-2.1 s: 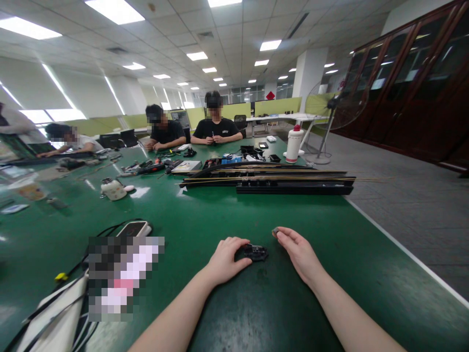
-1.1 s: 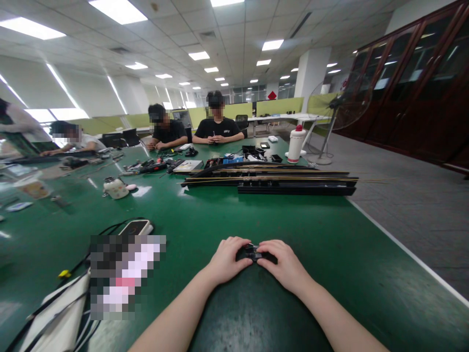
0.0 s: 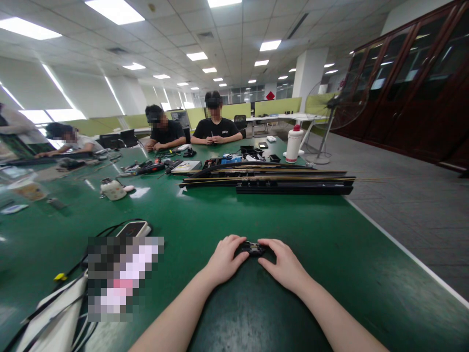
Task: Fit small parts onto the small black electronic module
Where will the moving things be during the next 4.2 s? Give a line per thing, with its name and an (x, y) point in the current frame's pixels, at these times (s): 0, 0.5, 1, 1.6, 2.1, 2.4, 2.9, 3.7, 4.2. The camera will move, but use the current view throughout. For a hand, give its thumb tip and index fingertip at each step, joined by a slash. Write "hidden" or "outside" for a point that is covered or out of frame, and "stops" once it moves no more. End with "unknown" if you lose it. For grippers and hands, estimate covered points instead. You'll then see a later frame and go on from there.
small round metal part: (254, 246) (255, 246) (255, 246) (254, 248) (254, 248) (255, 248) (256, 248) (261, 244) (268, 238)
left hand: (246, 253)/(248, 240) (246, 251)/(248, 240) (246, 252)/(249, 240) (248, 260)/(249, 242) stops
right hand: (262, 259)/(257, 242) (262, 258)/(257, 242) (261, 257)/(257, 242) (259, 257)/(255, 247) (259, 260)/(255, 251) (259, 261)/(256, 253) (259, 262)/(256, 255) (262, 251)/(262, 245) (268, 241)/(269, 238)

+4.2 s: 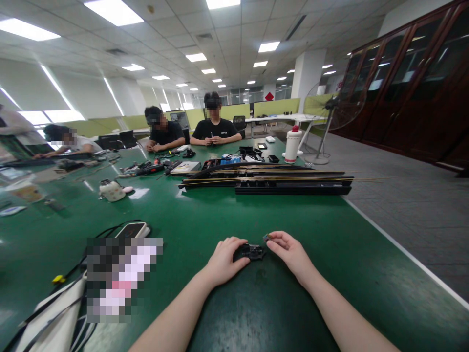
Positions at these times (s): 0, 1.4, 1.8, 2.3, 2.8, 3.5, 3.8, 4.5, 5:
small round metal part: (266, 239) (273, 233) (273, 233) (270, 236) (257, 245) (254, 249) stops
right hand: (267, 241)/(268, 238) (277, 234)/(276, 230) (276, 234)/(276, 230) (273, 236)/(271, 232) (260, 254)/(257, 246) (256, 262)/(252, 255) (257, 262)/(253, 251) (268, 243)/(261, 237) (269, 246)/(260, 240)

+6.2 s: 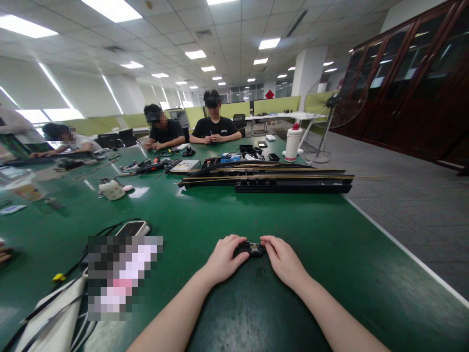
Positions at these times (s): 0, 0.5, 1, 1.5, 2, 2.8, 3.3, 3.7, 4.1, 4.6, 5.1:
small round metal part: (254, 246) (253, 247) (254, 247) (258, 245) (263, 239) (269, 233) (273, 231) (272, 231) (272, 231) (271, 232) (262, 239)
right hand: (267, 244)/(258, 240) (257, 257)/(254, 250) (257, 259)/(254, 252) (260, 251)/(258, 245) (264, 243)/(264, 238) (270, 236)/(271, 233) (274, 234)/(275, 230) (274, 234)/(275, 230) (274, 234)/(275, 230) (273, 235)/(274, 231) (263, 244)/(262, 238)

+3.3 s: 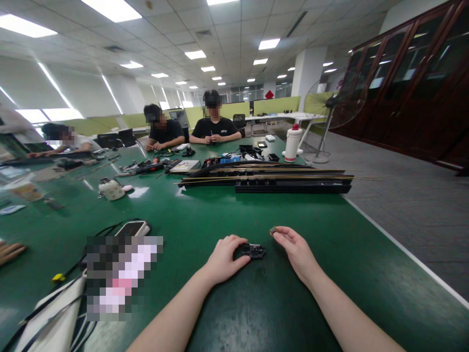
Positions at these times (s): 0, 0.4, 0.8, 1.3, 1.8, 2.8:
small round metal part: (273, 231) (272, 231) (272, 231) (271, 232) (261, 239) (254, 247)
right hand: (274, 234)/(274, 230) (274, 234)/(275, 230) (274, 233)/(275, 230) (273, 235)/(274, 231) (263, 244)/(262, 238) (257, 259)/(252, 252)

